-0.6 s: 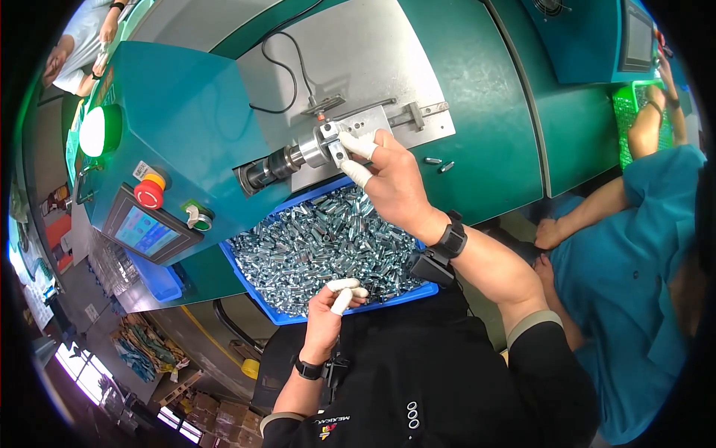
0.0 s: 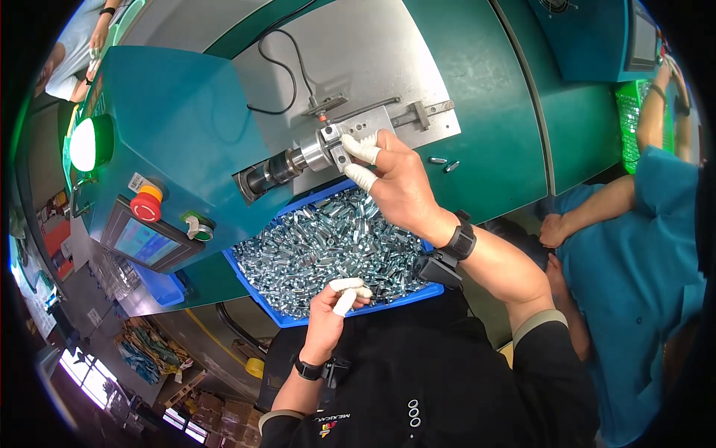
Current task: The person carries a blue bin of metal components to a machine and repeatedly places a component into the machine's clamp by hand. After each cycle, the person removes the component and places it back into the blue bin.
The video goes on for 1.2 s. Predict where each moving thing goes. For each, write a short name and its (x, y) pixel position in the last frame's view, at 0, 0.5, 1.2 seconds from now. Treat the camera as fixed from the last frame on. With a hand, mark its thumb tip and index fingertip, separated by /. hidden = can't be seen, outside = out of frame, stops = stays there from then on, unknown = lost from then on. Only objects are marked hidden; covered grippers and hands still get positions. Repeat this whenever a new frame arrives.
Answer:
sliding metal clamp block: (335, 147) (356, 134) (366, 126)
small silver metal component: hidden (341, 142) (403, 121)
small silver metal component: (362, 296) (361, 295) (335, 304)
left hand: (352, 291)/(361, 283) (350, 292)/(359, 282) (319, 302)/(328, 290)
right hand: (352, 169)/(345, 140) (361, 154)/(364, 123) (397, 128)/(410, 116)

